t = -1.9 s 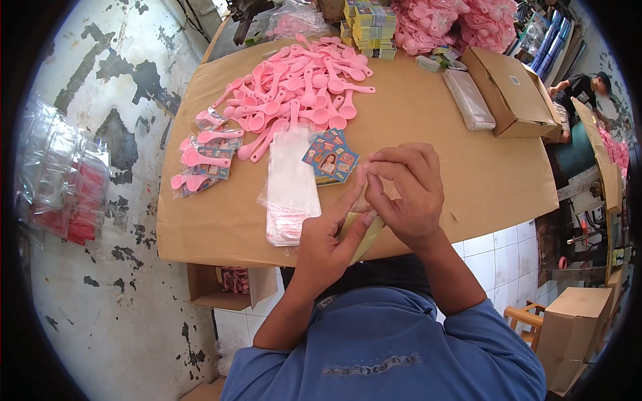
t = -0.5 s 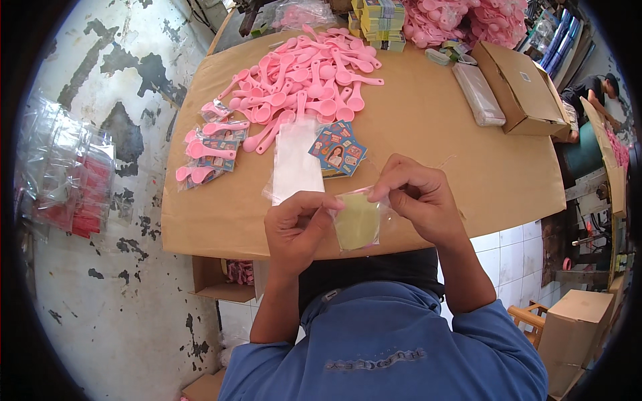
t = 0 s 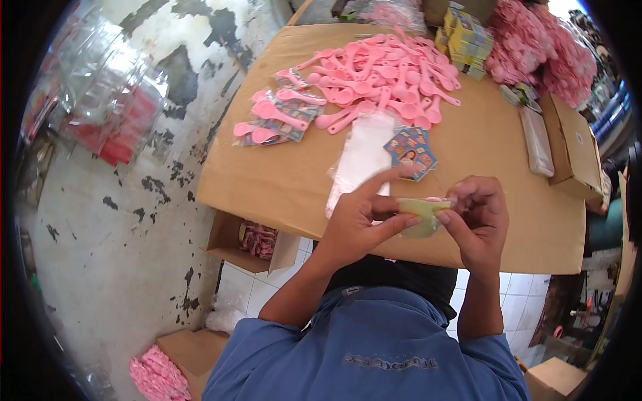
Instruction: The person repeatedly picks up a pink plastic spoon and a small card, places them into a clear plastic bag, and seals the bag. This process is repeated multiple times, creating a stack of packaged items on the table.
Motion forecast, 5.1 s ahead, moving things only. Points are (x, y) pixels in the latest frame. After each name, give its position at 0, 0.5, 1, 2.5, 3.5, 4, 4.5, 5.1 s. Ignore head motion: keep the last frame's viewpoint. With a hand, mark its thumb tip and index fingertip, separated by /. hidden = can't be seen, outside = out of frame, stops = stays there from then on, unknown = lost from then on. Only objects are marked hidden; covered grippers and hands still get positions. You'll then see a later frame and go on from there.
clear packet with spoon and card: (421, 217) (282, 108) (285, 99) stops
clear plastic bag: (363, 155) (363, 155) (363, 163) (399, 170) (394, 188) (365, 183) (324, 183) (356, 168)
blue printed card: (411, 157) (411, 157) (413, 144) (414, 186) (393, 192) (366, 182) (324, 184) (348, 165)
pink plastic spoon: (439, 93) (439, 93) (439, 93) (439, 93) (439, 93) (439, 93) (437, 98) (404, 201)
left hand: (411, 218)/(416, 187) (284, 138)/(285, 119) (353, 149)/(341, 147) (388, 159)/(389, 147) (377, 164)/(367, 121) (350, 148)/(359, 132) (304, 160)/(318, 146) (313, 142)/(338, 123)
right hand: (439, 213)/(449, 195) (452, 187)/(455, 180) (413, 150)/(427, 141) (426, 191)/(420, 183) (404, 202)/(401, 203) (417, 195)/(424, 191) (452, 109)/(457, 106) (425, 225)/(423, 214)

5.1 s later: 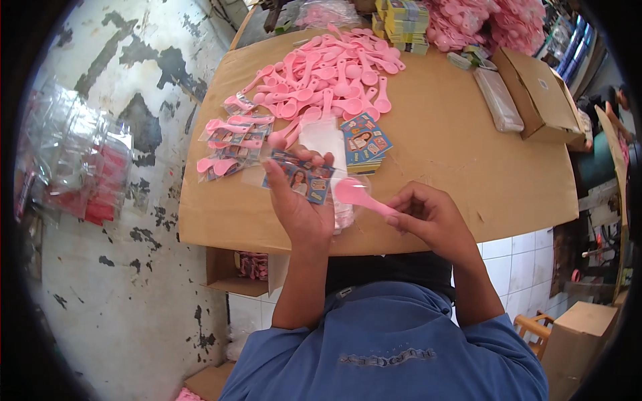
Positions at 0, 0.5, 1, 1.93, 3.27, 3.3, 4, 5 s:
clear plastic bag: (304, 180) (341, 190) (363, 203) (388, 203) (399, 210) (398, 210) (300, 170) (267, 145)
blue printed card: (299, 178) (339, 186) (356, 192) (390, 211) (399, 209) (399, 209) (303, 169) (269, 147)
pink plastic spoon: (365, 198) (329, 179) (345, 178) hidden (405, 237) (404, 236) (296, 174) (264, 143)
blue printed card: hidden hidden hidden (365, 138) (365, 138) (365, 138) (365, 138) (385, 117)
left hand: (259, 166)/(281, 140) (314, 162)/(337, 144) (342, 157)/(370, 142) (390, 205)/(380, 157) (362, 195)/(365, 187) (363, 196)/(366, 188) (290, 191)/(285, 162) (274, 157)/(273, 158)
right hand: (393, 216)/(389, 206) (377, 209)/(382, 176) (386, 204)/(366, 198) (403, 162)/(404, 149) (420, 184)/(411, 183) (420, 185)/(411, 185) (439, 157)/(435, 151) (391, 125)/(401, 126)

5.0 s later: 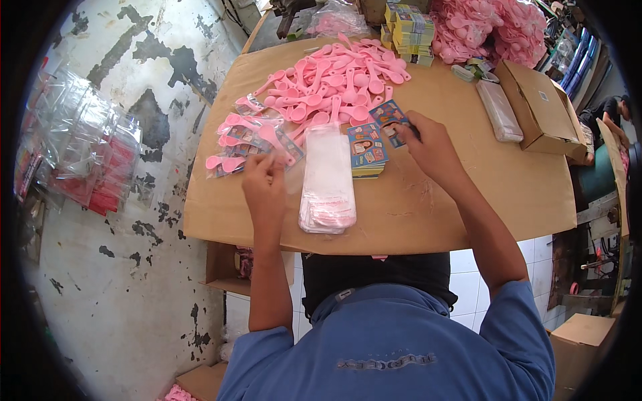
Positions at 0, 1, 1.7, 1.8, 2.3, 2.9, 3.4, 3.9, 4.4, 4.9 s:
clear plastic bag: (327, 175) (349, 173) (346, 185) (345, 188) (316, 187) (288, 192) (291, 171) (341, 181) (331, 178) (329, 186)
blue printed card: (392, 123) (371, 182) (352, 190) (353, 192) (322, 185) (291, 191) (290, 170) (341, 181) (333, 181) (326, 183)
pink plastic spoon: (388, 94) (388, 94) (388, 94) (388, 94) (388, 94) (396, 107) (404, 164) (342, 184) (333, 173) (321, 172)
left hand: (284, 157)/(283, 158) (342, 166)/(344, 154) (350, 173)/(323, 127) (346, 172)/(319, 127) (330, 167)/(327, 135) (266, 168)/(278, 150) (258, 161)/(270, 133) (307, 159)/(326, 137) (321, 160)/(336, 142) (316, 155)/(331, 137)
right hand: (397, 132)/(407, 134) (386, 189)/(382, 177) (381, 196)/(374, 192) (380, 201)/(375, 197) (366, 196)/(374, 180) (406, 107)/(396, 99) (418, 174)/(417, 168) (383, 208)/(380, 194) (373, 201)/(381, 179) (396, 227)/(390, 210)

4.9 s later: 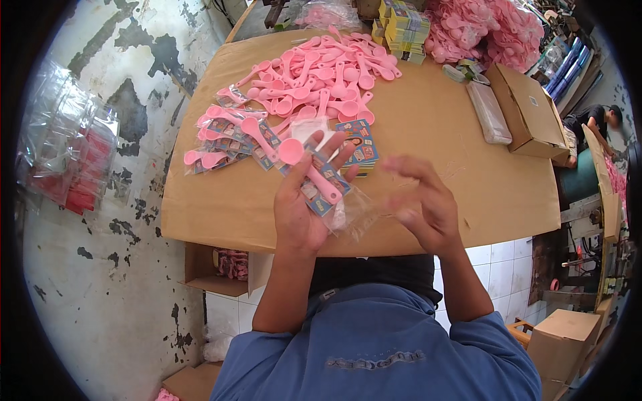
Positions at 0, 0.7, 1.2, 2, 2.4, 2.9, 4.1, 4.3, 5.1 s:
clear plastic bag: (323, 187) (377, 205) (376, 207) (370, 205) (376, 205) (376, 226) (249, 127) stops
blue printed card: (317, 183) (376, 211) (377, 218) (370, 208) (376, 206) (375, 223) (251, 129) stops
pink plastic spoon: (309, 170) (373, 240) hidden hidden hidden (380, 258) (247, 124) stops
clear plastic bag: (316, 166) (316, 166) (316, 166) (316, 166) (316, 166) (316, 166) (316, 166) (309, 178) (291, 152)
blue printed card: (358, 141) (358, 141) (358, 141) (358, 141) (358, 141) (358, 141) (358, 141) (357, 134) (367, 183)
left hand: (304, 152)/(319, 133) (380, 189)/(385, 169) (384, 202)/(373, 158) (373, 190)/(374, 178) (363, 194)/(366, 177) (342, 204)/(345, 195) (291, 172)/(280, 177) (301, 164)/(289, 173) (302, 158)/(299, 146)
right hand: (389, 229)/(382, 212) (389, 200)/(399, 146) (395, 172)/(398, 153) (423, 182)/(416, 182) (402, 180)/(395, 176) (398, 207)/(397, 203) (389, 132)/(396, 117) (363, 137)/(374, 134) (375, 192)/(371, 189)

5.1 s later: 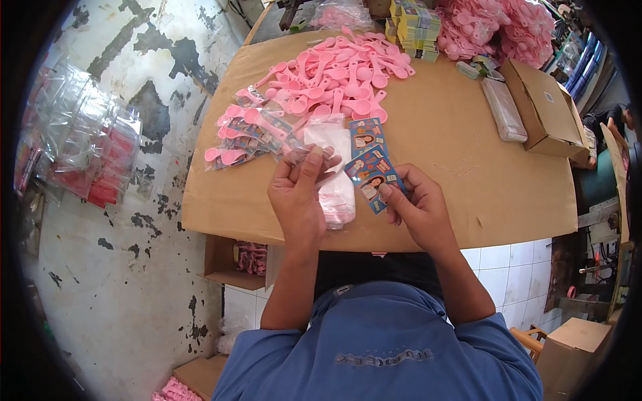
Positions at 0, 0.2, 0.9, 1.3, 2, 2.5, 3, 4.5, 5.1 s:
clear plastic bag: (299, 148) (339, 161) (362, 156) (358, 180) (294, 183) (273, 202) (279, 188) (289, 179) (299, 174)
blue printed card: (376, 179) (383, 173) (367, 162) (360, 183) (302, 183) (275, 200) (279, 189) (291, 173) (299, 170)
pink plastic spoon: hidden hidden hidden hidden hidden (376, 78) (401, 108) (429, 100) (429, 100)
left hand: (315, 155)/(314, 144) (336, 159)/(334, 145) (372, 174)/(370, 156) (359, 168)/(338, 128) (279, 160)/(290, 143) (252, 179)/(264, 164) (254, 172)/(266, 157) (264, 165)/(284, 136) (275, 159)/(295, 130)
right hand: (386, 189)/(383, 186) (389, 185)/(385, 182) (393, 179)/(392, 170) (389, 191)/(384, 181) (376, 189)/(373, 176) (389, 80)/(370, 66) (417, 114)/(415, 101) (383, 199)/(378, 192) (389, 199)/(384, 192)

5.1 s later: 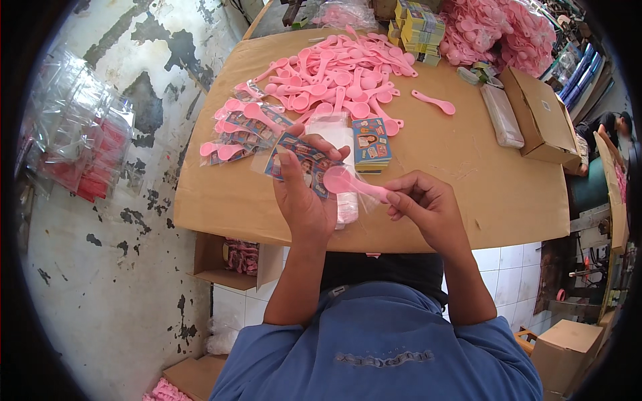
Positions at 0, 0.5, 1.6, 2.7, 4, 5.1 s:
clear plastic bag: (308, 171) (323, 173) (344, 182) (384, 198) (391, 205) (406, 203)
blue printed card: (303, 167) (313, 165) (340, 177) (382, 214) (390, 210) (406, 205)
pink plastic spoon: (355, 185) (348, 188) (331, 166) (387, 187) (392, 188) (403, 200)
left hand: (279, 156)/(299, 126) (290, 154)/(311, 134) (335, 156)/(347, 139) (391, 188)/(386, 155) (382, 189)/(387, 176) (377, 214)/(388, 188)
right hand: (392, 199)/(385, 192) (384, 209)/(376, 191) (388, 216)/(384, 195) (421, 177)/(430, 151) (412, 186)/(404, 180) (431, 194)/(442, 174)

